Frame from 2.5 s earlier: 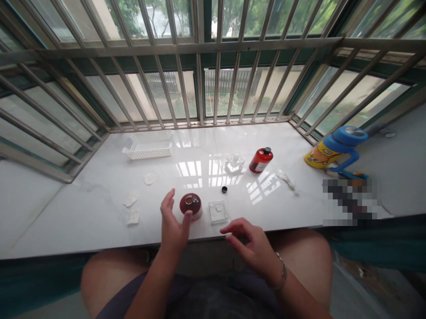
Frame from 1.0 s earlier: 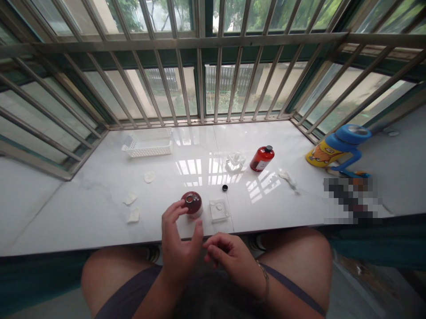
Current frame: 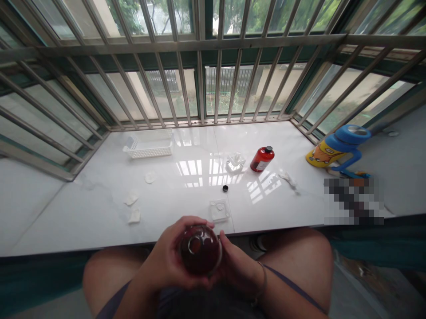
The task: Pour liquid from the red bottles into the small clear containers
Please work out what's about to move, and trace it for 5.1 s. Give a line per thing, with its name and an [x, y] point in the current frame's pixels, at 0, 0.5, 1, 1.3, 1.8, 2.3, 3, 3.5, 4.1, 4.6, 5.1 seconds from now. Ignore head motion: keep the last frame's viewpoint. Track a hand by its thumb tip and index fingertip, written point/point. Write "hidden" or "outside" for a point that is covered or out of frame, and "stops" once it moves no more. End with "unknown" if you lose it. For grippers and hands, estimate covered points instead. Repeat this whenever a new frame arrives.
red bottle: [200, 251] [216, 258] [227, 254] [228, 260] [250, 227] [252, 217] [246, 220] [244, 220] [241, 219] stops
small clear square container: [219, 211] [219, 211] [219, 211] [219, 211] [219, 211] [213, 211] [212, 218] [212, 218] [211, 222] stops
left hand: [207, 285]/[204, 224] [222, 310]/[228, 227] [243, 289]/[235, 229] [245, 300]/[240, 235] [219, 226]/[207, 198] [220, 221]/[207, 202] [212, 229]/[210, 202] [214, 228]/[208, 205] [218, 235]/[211, 207] stops
right hand: [219, 231]/[195, 248] [239, 290]/[203, 242] [212, 269]/[211, 225] [215, 284]/[213, 229] [233, 239]/[247, 211] [239, 226]/[253, 206] [235, 230]/[246, 209] [235, 230]/[244, 208] [240, 226]/[241, 205] [248, 222]/[239, 203] [249, 219]/[236, 201]

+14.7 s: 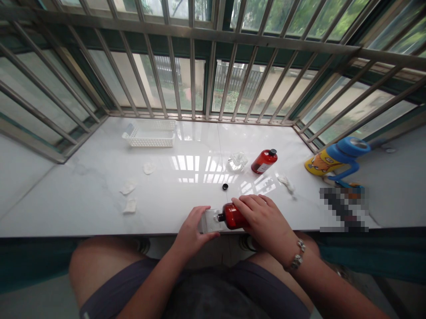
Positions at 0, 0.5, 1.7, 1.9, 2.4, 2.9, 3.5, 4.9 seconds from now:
right hand: [246, 218]/[232, 202] [246, 218]/[233, 201] [248, 217]/[234, 201] [249, 216]/[234, 201] [251, 214]/[236, 200] [251, 213]/[237, 200] [251, 212]/[238, 199] [254, 210]/[239, 197]

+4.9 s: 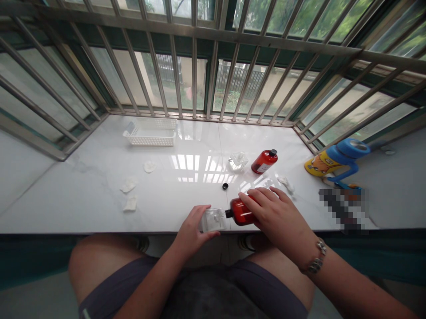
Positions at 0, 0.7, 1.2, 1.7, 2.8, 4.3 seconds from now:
right hand: [254, 209]/[240, 196] [255, 208]/[240, 196] [252, 207]/[237, 197] [250, 207]/[235, 197] [246, 206]/[232, 197] [240, 223]/[242, 201]

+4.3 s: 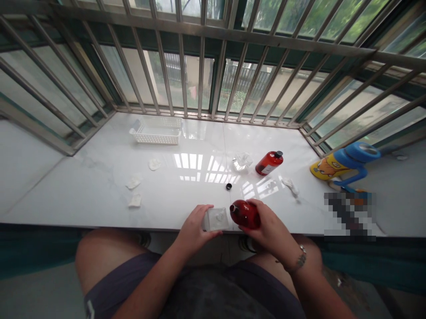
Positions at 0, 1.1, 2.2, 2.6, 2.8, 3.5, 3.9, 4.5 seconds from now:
red bottle: [245, 215] [240, 211] [232, 209] stops
small clear square container: [217, 219] [193, 205] [196, 204] stops
small black bottle cap: [229, 186] [229, 186] [230, 186] [243, 192] [247, 204] [234, 205] stops
left hand: [218, 232]/[214, 208] [194, 212]/[187, 194] [236, 218]/[235, 198] [236, 218]/[236, 198] [236, 217]/[236, 198] [233, 215]/[234, 195] [233, 217]/[237, 198] [234, 216]/[232, 196]
right hand: [244, 224]/[246, 202] [232, 220]/[242, 199] [231, 189]/[231, 181] [243, 198]/[239, 190] [249, 211]/[240, 198] [237, 208]/[235, 193] [232, 210]/[238, 189] [240, 213]/[249, 195]

